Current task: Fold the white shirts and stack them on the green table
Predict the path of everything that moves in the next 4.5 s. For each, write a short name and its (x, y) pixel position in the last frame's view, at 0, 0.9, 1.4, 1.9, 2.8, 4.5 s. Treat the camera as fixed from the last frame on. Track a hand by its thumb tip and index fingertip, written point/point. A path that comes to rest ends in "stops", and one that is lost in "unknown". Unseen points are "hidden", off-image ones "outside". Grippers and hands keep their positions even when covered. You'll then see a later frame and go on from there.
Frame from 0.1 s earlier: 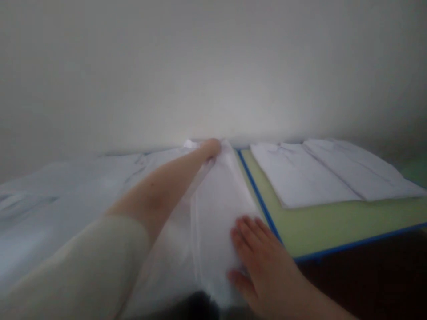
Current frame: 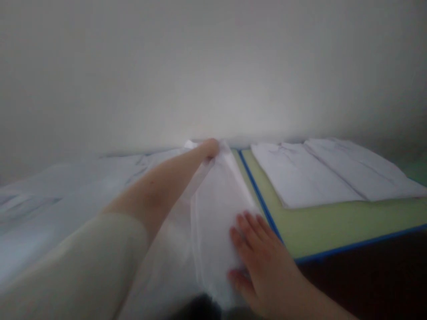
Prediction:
right hand: (234, 277)/(230, 234) (235, 285)/(228, 235) (236, 281)/(229, 237) (236, 279)/(230, 237) (246, 292)/(247, 235) (249, 250)/(260, 240)

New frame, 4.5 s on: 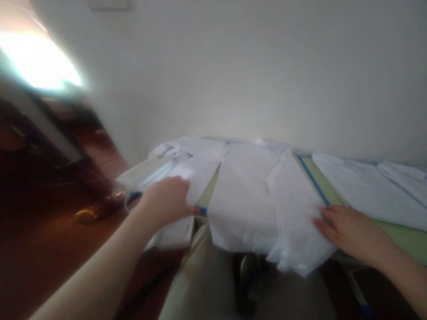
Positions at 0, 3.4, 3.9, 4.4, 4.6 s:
white long-sleeved shirt: (267, 200) (286, 201) (283, 192) (273, 197) (273, 200)
left hand: (200, 212)/(188, 197) (254, 146)/(257, 136) (249, 148)/(250, 148) (239, 143)/(242, 144) (234, 145)/(239, 146)

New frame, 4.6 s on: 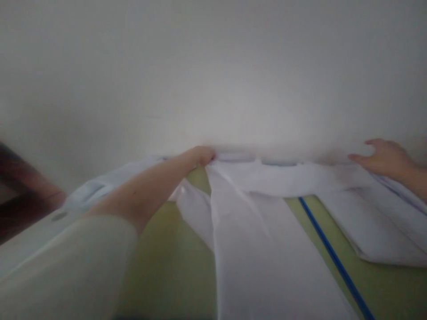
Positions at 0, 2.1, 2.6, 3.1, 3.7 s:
white long-sleeved shirt: (260, 233) (255, 240) (261, 246) (278, 294) outside
left hand: (205, 164)/(211, 164) (211, 144)/(213, 142) (224, 157)/(223, 150) (233, 285)/(223, 274) outside

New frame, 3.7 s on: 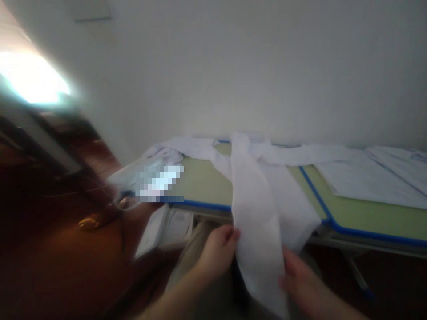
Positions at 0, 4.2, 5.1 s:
white long-sleeved shirt: (268, 206) (259, 191) (265, 189)
right hand: (279, 281)/(262, 247) (264, 138)/(264, 137) (281, 143)/(286, 137)

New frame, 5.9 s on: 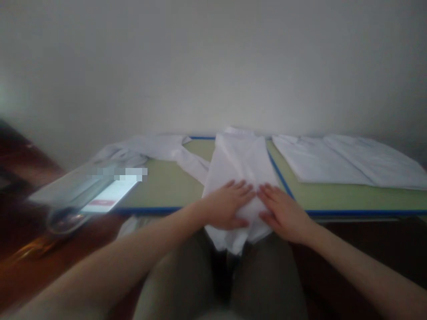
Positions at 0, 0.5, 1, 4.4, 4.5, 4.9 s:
white long-sleeved shirt: (240, 182) (242, 188) (244, 209) (241, 180) stops
left hand: (250, 223)/(259, 198) (225, 240)/(219, 221) (224, 284)/(224, 255) (237, 145)/(242, 143) (239, 146)/(244, 145) (235, 146)/(240, 140)
right hand: (264, 217)/(256, 197) (263, 245)/(262, 223) (271, 267)/(263, 255) (255, 149)/(254, 140) (253, 149)/(252, 141) (251, 145)/(251, 147)

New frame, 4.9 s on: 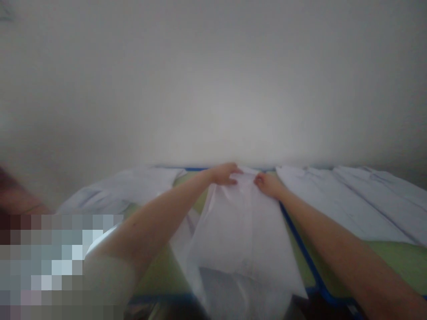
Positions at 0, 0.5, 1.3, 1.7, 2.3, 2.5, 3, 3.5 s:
white long-sleeved shirt: (244, 229) (245, 226) (246, 225) (245, 217) stops
left hand: (237, 184)/(243, 176) (240, 171)/(241, 174) (230, 183)/(222, 186) (227, 175)/(219, 175) (243, 206)/(234, 190) (233, 193)/(221, 180) (240, 192)/(235, 180) (253, 231)/(248, 205)
right hand: (256, 182)/(256, 183) (255, 182)/(256, 183) (269, 190)/(272, 187) (267, 182)/(269, 176) (249, 204)/(253, 190) (257, 199)/(264, 187) (259, 193)/(260, 183) (255, 211)/(255, 196)

